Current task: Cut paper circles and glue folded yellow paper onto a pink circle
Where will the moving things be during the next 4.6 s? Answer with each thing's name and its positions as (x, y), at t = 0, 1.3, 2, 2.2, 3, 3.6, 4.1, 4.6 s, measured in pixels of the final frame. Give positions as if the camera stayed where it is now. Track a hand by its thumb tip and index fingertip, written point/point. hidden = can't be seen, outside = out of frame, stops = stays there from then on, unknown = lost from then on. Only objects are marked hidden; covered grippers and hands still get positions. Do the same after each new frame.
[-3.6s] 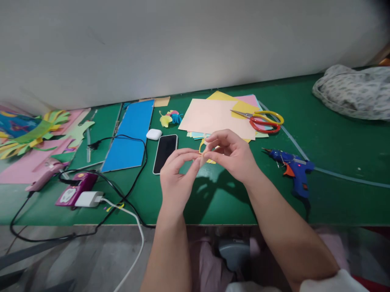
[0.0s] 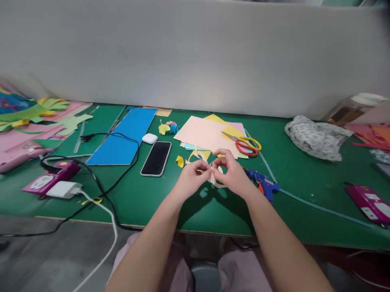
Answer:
small pale pink paper circle: (211, 174) (222, 171) (217, 174) (219, 175) (215, 169) (217, 165) (216, 166) (211, 167)
right hand: (213, 171)/(213, 157) (226, 166)/(226, 153) (222, 170)/(220, 158) (227, 168)/(226, 154) (221, 166)/(222, 170) (221, 160)/(221, 161) (220, 160)/(220, 159) (216, 163)/(213, 160)

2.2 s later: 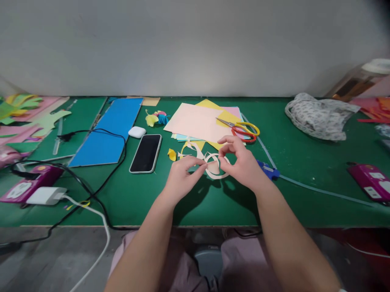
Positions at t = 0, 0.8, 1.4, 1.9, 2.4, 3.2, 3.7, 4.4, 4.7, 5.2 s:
small pale pink paper circle: (213, 167) (209, 162) (209, 158) (209, 158) (203, 160) (198, 167) (198, 167) (198, 174) (198, 168) (202, 164)
left hand: (206, 166)/(206, 168) (199, 162)/(200, 163) (201, 161)/(201, 161) (204, 162)/(204, 161) (204, 160)/(204, 161) (208, 166)/(205, 164) (207, 165)/(206, 165) (211, 173)/(208, 172) (206, 169)/(206, 173) (204, 164)/(205, 167)
right hand: (222, 160)/(219, 144) (215, 157)/(216, 162) (213, 152)/(214, 152) (212, 151)/(213, 151) (208, 155)/(204, 152) (200, 167)/(197, 158) (209, 159)/(204, 155) (203, 172)/(197, 165) (206, 172)/(200, 152) (207, 159)/(203, 147)

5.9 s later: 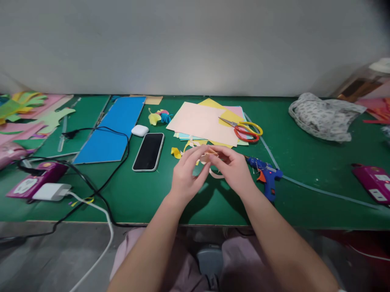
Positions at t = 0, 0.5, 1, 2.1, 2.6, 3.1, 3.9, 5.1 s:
left hand: (207, 163)/(209, 148) (204, 163)/(206, 147) (209, 162)/(181, 130) (210, 160)/(189, 132) (211, 161)/(193, 133) (213, 162)/(195, 134) (212, 162)/(197, 136) (205, 160)/(195, 143)
right hand: (208, 156)/(206, 148) (208, 154)/(204, 148) (207, 165)/(211, 139) (209, 157)/(209, 158) (213, 160)/(213, 163) (217, 159)/(214, 163) (223, 156)/(220, 159) (215, 156)/(213, 159)

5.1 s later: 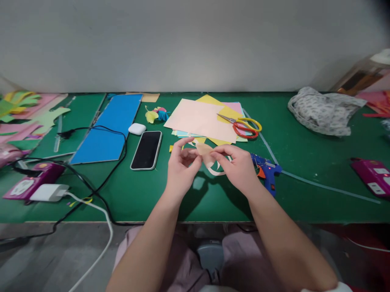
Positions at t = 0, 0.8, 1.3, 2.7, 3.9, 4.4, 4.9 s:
left hand: (203, 157)/(193, 140) (206, 157)/(207, 158) (205, 154)/(203, 157) (204, 156)/(204, 155) (203, 154)/(205, 152) (208, 162)/(212, 156) (203, 156)/(206, 152)
right hand: (214, 153)/(211, 156) (214, 155)/(212, 158) (211, 155)/(210, 156) (216, 154)/(215, 156) (215, 149)/(215, 143) (215, 150)/(218, 142) (213, 153)/(209, 151)

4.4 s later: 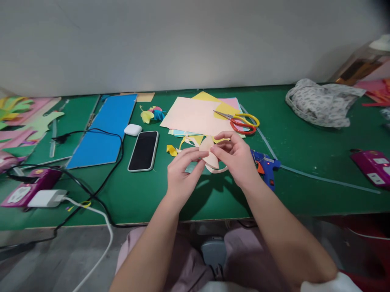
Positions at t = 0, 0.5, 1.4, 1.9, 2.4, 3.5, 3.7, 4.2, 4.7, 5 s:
small pale pink paper circle: (210, 152) (205, 147) (203, 149) (202, 152) (201, 154) (207, 162) (206, 163) (202, 158) (201, 155) (206, 153)
left hand: (204, 160)/(208, 154) (199, 155)/(202, 151) (208, 158)/(197, 138) (207, 156)/(204, 150) (205, 154)/(204, 151) (205, 157)/(204, 159) (206, 157)/(204, 159) (200, 151)/(199, 155) (198, 151)/(197, 154) (202, 157)/(202, 152)
right hand: (211, 148)/(214, 140) (209, 152)/(206, 149) (208, 152)/(210, 140) (209, 152)/(208, 149) (209, 151)/(207, 153) (210, 154)/(210, 158) (210, 154)/(211, 159) (208, 157)/(206, 152) (210, 156)/(209, 158) (213, 151)/(212, 156)

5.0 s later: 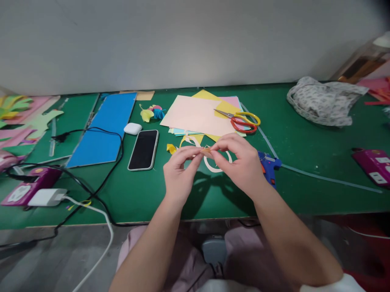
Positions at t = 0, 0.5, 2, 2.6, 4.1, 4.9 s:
small pale pink paper circle: (207, 152) (206, 154) (206, 159) (207, 157) (207, 154) (209, 154)
left hand: (203, 155)/(203, 151) (204, 156)/(205, 153) (204, 163)/(212, 159) (203, 162)/(209, 159) (206, 157)/(207, 158) (203, 158)/(205, 155)
right hand: (214, 150)/(213, 155) (213, 152)/(212, 156) (212, 158)/(212, 162) (208, 161)/(208, 154) (210, 152)/(210, 154) (212, 148)/(214, 149)

